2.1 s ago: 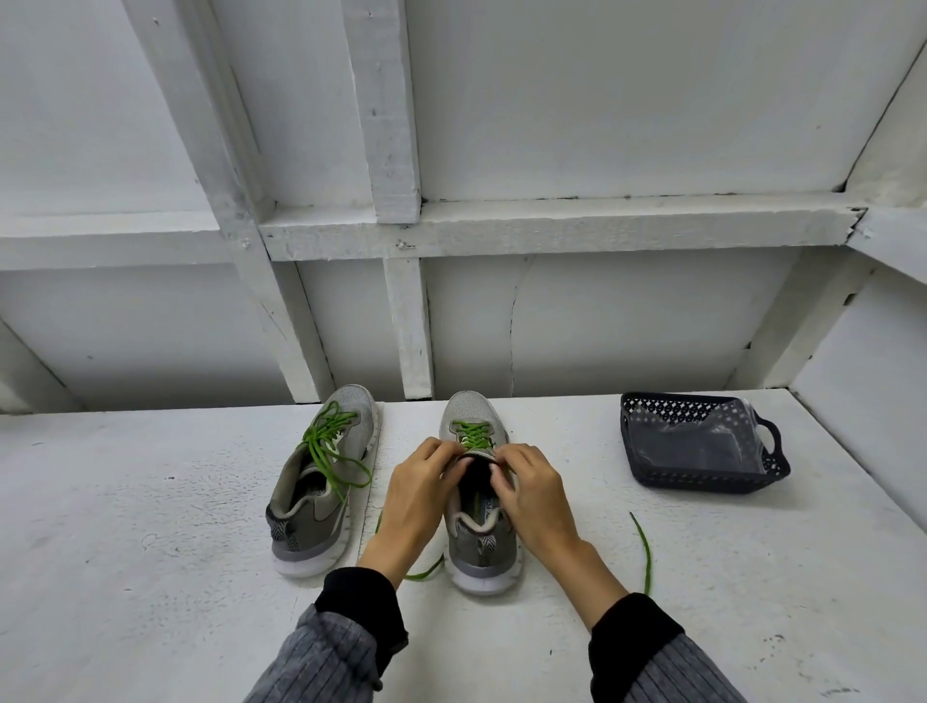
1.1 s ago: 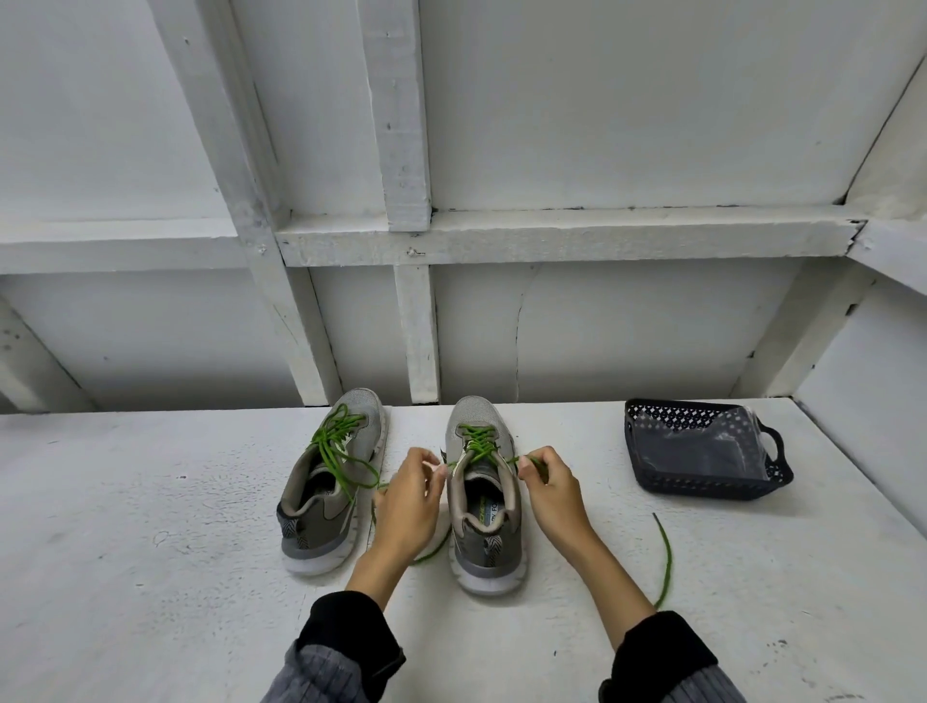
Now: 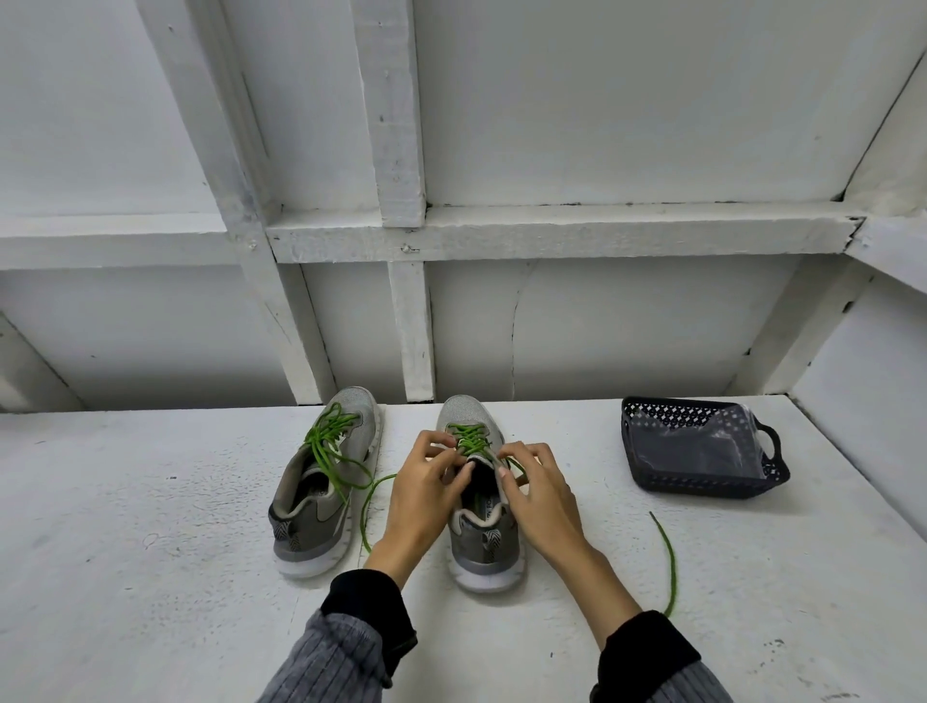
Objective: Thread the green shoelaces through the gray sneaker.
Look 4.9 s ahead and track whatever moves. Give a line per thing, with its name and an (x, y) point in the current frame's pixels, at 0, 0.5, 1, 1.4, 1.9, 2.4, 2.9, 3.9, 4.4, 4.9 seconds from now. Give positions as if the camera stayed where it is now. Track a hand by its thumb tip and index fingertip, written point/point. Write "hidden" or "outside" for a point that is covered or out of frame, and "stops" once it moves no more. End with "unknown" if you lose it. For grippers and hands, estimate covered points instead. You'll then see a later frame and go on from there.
left hand: (472, 463)/(464, 470) (472, 467)/(460, 466) (439, 431)/(431, 472) (408, 279)/(438, 304) (422, 275)/(473, 290) (444, 363)/(447, 431) (460, 384)/(472, 387) (454, 397)/(465, 428) (441, 395)/(458, 401) (375, 438)/(374, 429)
right hand: (500, 466)/(495, 453) (490, 471)/(490, 455) (514, 441)/(522, 473) (550, 310)/(519, 313) (537, 291)/(519, 287) (528, 399)/(511, 401) (504, 408)/(489, 423) (498, 437)/(500, 440) (496, 423)/(493, 413) (586, 454)/(579, 429)

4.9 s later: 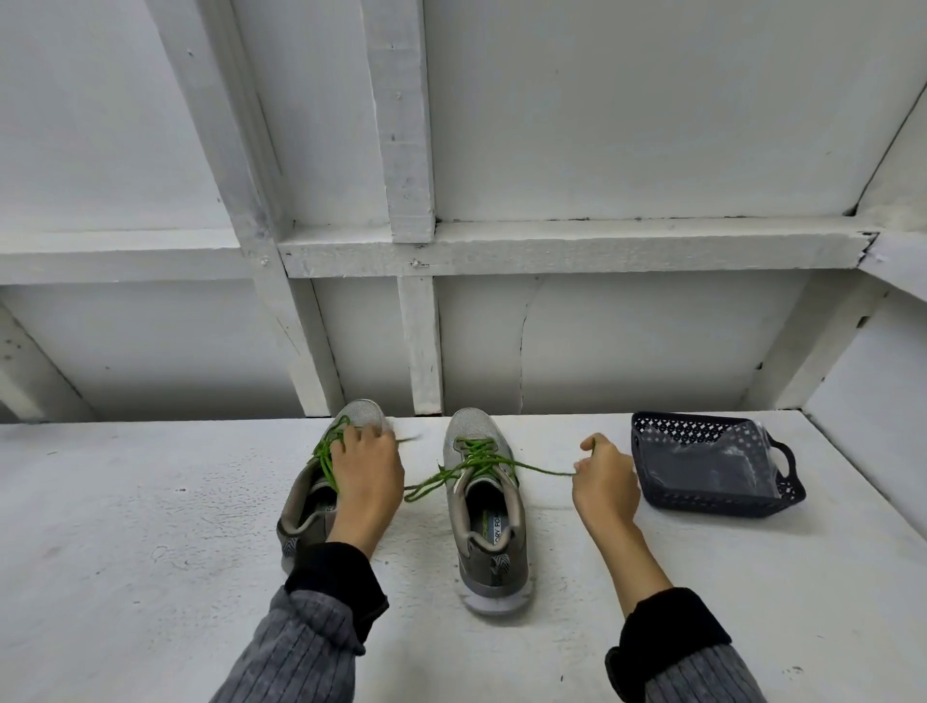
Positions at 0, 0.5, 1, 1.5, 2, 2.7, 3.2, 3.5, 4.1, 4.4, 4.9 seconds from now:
left hand: (383, 452)/(382, 443) (434, 463)/(431, 513) (412, 411)/(420, 425) (433, 423)/(430, 447) (458, 466)/(452, 484) (443, 403)/(457, 414) (471, 432)/(485, 423) (480, 447)/(476, 436) (477, 448)/(471, 436) (444, 453)/(448, 432) (471, 445)/(478, 451)
right hand: (596, 471)/(588, 444) (518, 475)/(510, 472) (591, 411)/(581, 426) (545, 452)/(548, 452) (513, 477)/(510, 469) (521, 411)/(511, 414) (521, 443)/(507, 426) (505, 445)/(499, 442) (499, 440)/(492, 437) (482, 448)/(475, 455) (497, 442)/(489, 440)

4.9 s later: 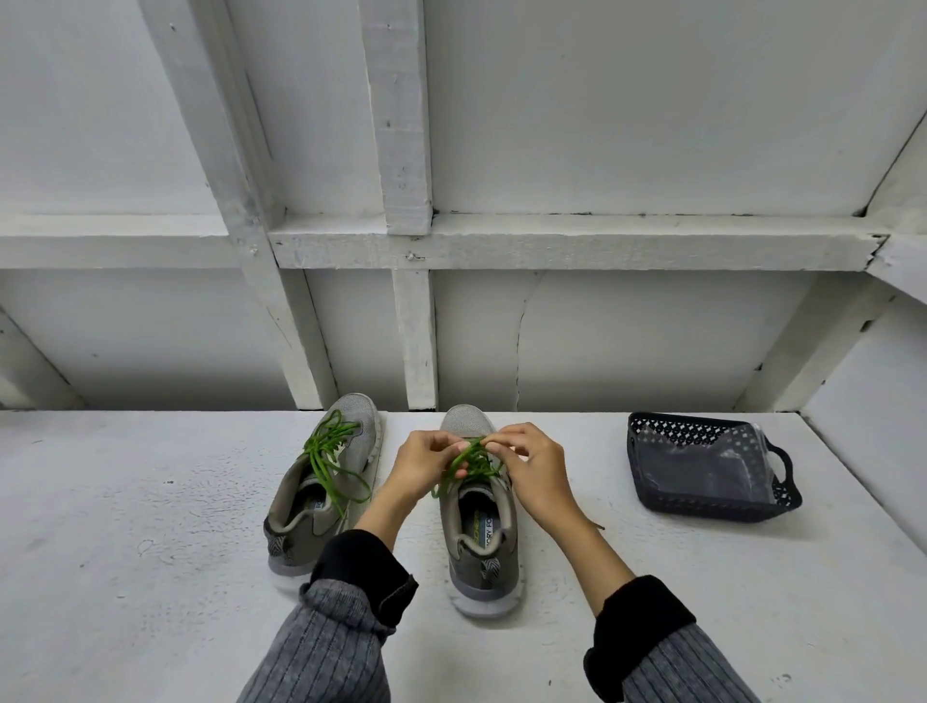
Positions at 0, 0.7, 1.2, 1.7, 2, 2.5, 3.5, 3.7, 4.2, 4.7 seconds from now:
gray sneaker: (479, 517) (479, 517) (472, 517) (484, 510) (503, 498) (503, 515) hidden outside outside outside
gray sneaker: (320, 491) (320, 491) (314, 500) (393, 510) (431, 502) (424, 523) hidden hidden outside outside
green shoelace: (472, 459) (474, 469) (466, 470) (483, 466) (506, 457) (508, 472) hidden outside outside outside
left hand: (465, 444)/(472, 450) (402, 453)/(411, 461) (341, 501)/(310, 488) (421, 536)/(414, 525) (468, 538)/(456, 513) (449, 532)/(440, 535) unknown
right hand: (490, 443)/(483, 440) (560, 473)/(554, 473) (454, 505)/(465, 525) (484, 543)/(494, 547) (493, 526)/(499, 518) (491, 544)/(497, 526) unknown

